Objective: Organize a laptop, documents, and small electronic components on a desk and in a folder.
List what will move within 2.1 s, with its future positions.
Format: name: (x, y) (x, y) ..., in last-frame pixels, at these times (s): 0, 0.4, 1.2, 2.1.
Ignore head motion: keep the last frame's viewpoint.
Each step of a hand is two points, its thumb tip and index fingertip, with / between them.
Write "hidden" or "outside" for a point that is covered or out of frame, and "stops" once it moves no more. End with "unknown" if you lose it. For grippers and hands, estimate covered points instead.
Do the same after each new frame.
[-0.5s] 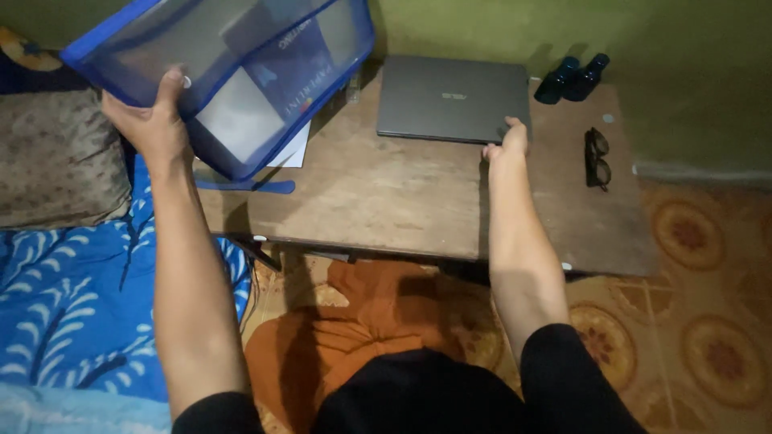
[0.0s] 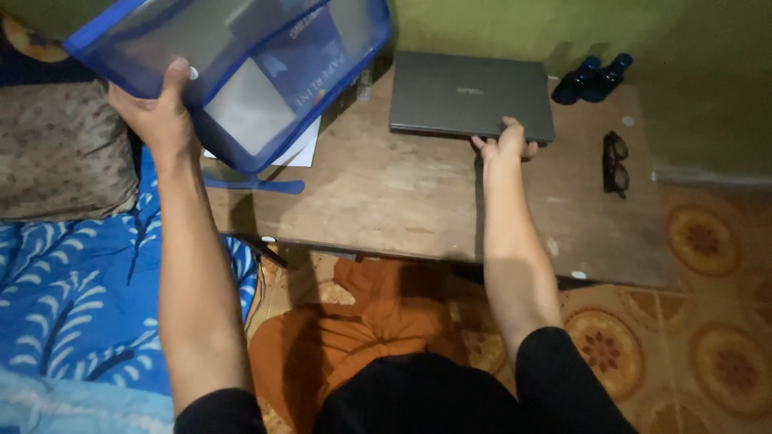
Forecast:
translucent blue-edged document folder: (241, 58) (232, 53) (323, 32) (385, 14)
gray ASUS laptop: (470, 94) (472, 94) (482, 164) (476, 172)
left hand: (183, 65)/(142, 46) (171, 61)/(119, 44) (249, 24)/outside outside
right hand: (505, 121)/(526, 130) (513, 119)/(511, 116) (528, 198)/(527, 194) (525, 216)/(499, 220)

